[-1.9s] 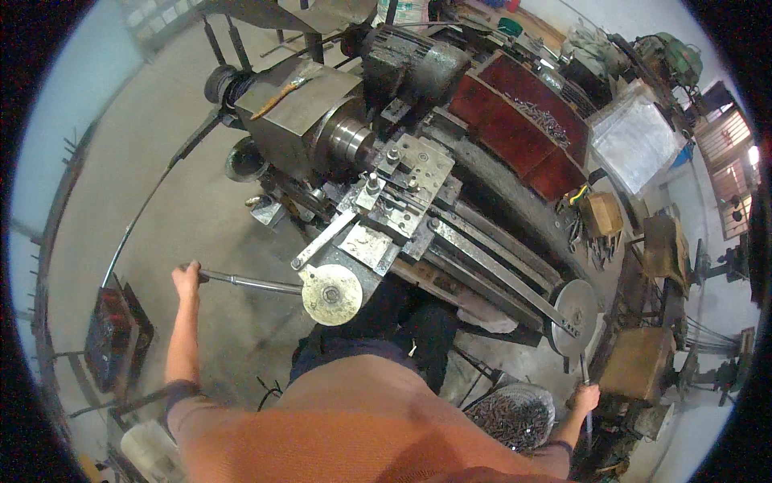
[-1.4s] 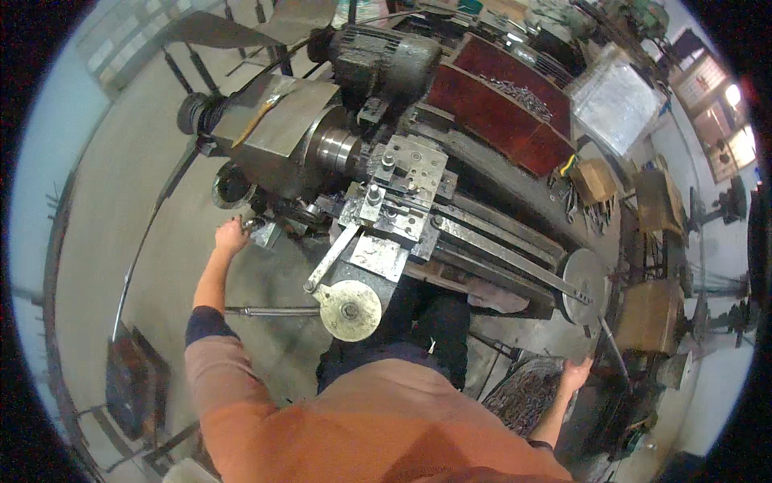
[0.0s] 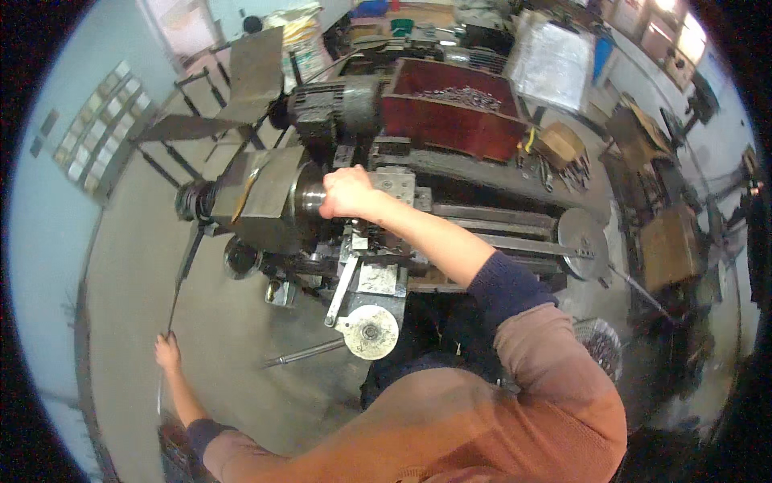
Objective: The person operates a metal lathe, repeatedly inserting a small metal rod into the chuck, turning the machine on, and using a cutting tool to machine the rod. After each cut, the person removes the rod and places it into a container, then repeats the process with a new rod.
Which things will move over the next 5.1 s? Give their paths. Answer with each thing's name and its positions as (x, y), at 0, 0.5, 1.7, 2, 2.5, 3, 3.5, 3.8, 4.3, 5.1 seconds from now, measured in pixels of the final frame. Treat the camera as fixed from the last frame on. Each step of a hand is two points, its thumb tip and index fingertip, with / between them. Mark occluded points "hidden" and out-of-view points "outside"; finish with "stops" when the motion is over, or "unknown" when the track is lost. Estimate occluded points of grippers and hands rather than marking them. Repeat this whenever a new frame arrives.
chrome cross-slide lever with pale disc: (306, 353) (306, 353) (306, 353) (306, 353) (306, 353) (306, 353) (306, 353) (306, 353) (293, 358) (290, 349)
long steel chuck lever: (175, 302) (209, 301) (187, 357) (187, 357) (201, 336) (170, 304) (178, 314) stops
steel carriage lever with grey disc: (639, 290) (639, 290) (639, 290) (639, 290) (639, 290) (639, 290) (639, 290) (639, 290) (623, 280) (612, 300)
small metal rod: (335, 199) (324, 199) (335, 257) (345, 205) (341, 200) (338, 195) (343, 202) stops
left hand: (172, 333)/(162, 336) (219, 352)/(208, 361) (334, 250)/(338, 262) (247, 279)/(246, 273) (217, 356)/(208, 354) (166, 334)/(164, 331) (272, 293)/(268, 290) (259, 299)/(255, 293) (238, 352)/(238, 355) (230, 336)/(229, 334)
right hand: (333, 210)/(338, 197) (331, 213)/(330, 203) (360, 268)/(344, 263) (359, 207)/(352, 200) (351, 202)/(351, 196) (349, 202)/(355, 193) (483, 208)/(474, 190) (596, 242)/(594, 233) (624, 301)/(631, 298) (610, 326)/(615, 324)

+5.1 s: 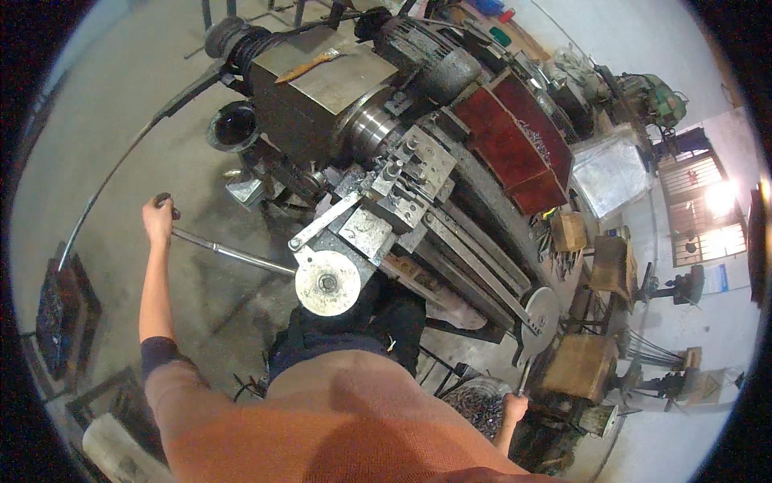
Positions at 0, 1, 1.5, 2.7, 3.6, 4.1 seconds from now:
chrome cross-slide lever with pale disc: (232, 254) (271, 220) (272, 219) (271, 211) stops
long steel chuck lever: (130, 151) (130, 151) (130, 151) (130, 151) (146, 147) (168, 159)
steel carriage lever with grey disc: (525, 377) (524, 378) (540, 371) (552, 390) stops
lathe tool carriage: (408, 181) (418, 170) (415, 168) (422, 163) stops
small metal rod: (392, 142) (392, 142) (392, 142) (392, 142) (367, 131) (406, 155)
left hand: (167, 200)/(167, 197) (233, 149)/(237, 154) (229, 149)/(233, 156) (228, 189)/(223, 186) (123, 183)/(111, 186) (153, 204)/(142, 200)
right hand: (512, 396)/(516, 397) (516, 393)/(519, 399) (537, 379)/(541, 381) (534, 319)/(543, 308) (368, 148)/(376, 138) (409, 185)/(407, 163)

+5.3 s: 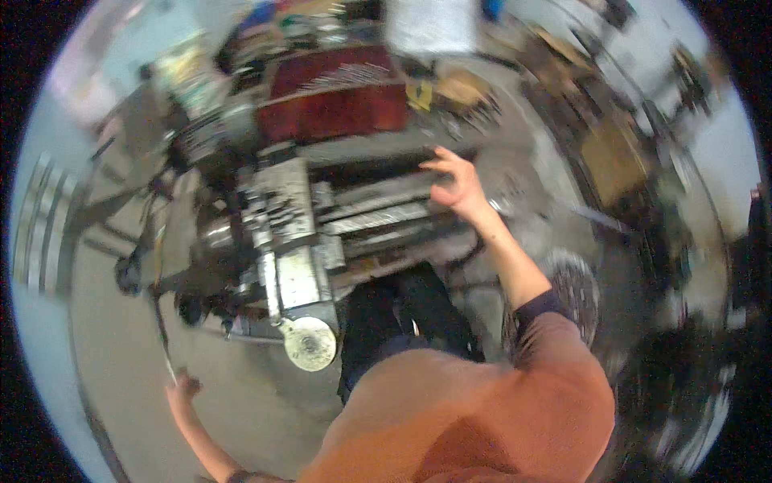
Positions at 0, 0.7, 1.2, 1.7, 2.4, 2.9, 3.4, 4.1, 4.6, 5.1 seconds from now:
long steel chuck lever: (164, 344) (158, 350) (153, 323) (181, 396) (181, 396) (186, 396) (167, 376) (155, 387) stops
steel carriage lever with grey disc: (594, 215) (594, 215) (594, 215) (594, 215) (594, 215) (594, 215) (594, 215) (594, 215) (587, 207) (573, 210)
small metal rod: hidden hidden (539, 250) (348, 250) (242, 262) (245, 227) stops
left hand: (183, 371)/(183, 371) (176, 374)/(173, 368) (181, 381)/(167, 367) (349, 262)/(342, 258) (227, 299)/(224, 292) (204, 416)/(203, 421) (184, 422)/(178, 419) (218, 350)/(212, 349) (226, 347)/(217, 344) (207, 317)/(209, 318)
right hand: (436, 187)/(427, 163) (549, 290)/(552, 279) (534, 273)/(534, 253) (389, 289)/(357, 263) (272, 258)/(247, 258) (262, 230)/(251, 223) (257, 233)/(254, 224) (288, 217)/(267, 203) (547, 194)/(547, 179) (576, 231)/(583, 229)

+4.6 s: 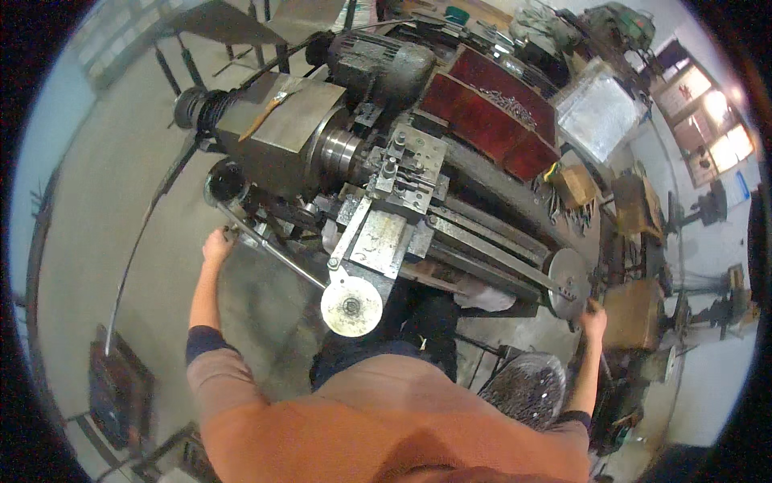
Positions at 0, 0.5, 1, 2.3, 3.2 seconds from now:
chrome cross-slide lever with pale disc: (273, 250) (291, 260) (292, 259) (261, 308) (253, 309)
steel carriage lever with grey disc: (600, 344) (581, 338) (570, 349) (569, 356) (593, 333)
lathe tool carriage: (407, 175) (407, 173) (409, 173) (400, 192) (402, 194)
left hand: (232, 236)/(225, 228) (242, 199)/(243, 202) (245, 200)/(244, 200) (195, 293)/(192, 292) (191, 282)/(184, 283)
right hand: (582, 314)/(589, 303) (575, 355)/(580, 357) (561, 368)/(568, 372) (562, 369)/(568, 375) (591, 339)/(602, 339)

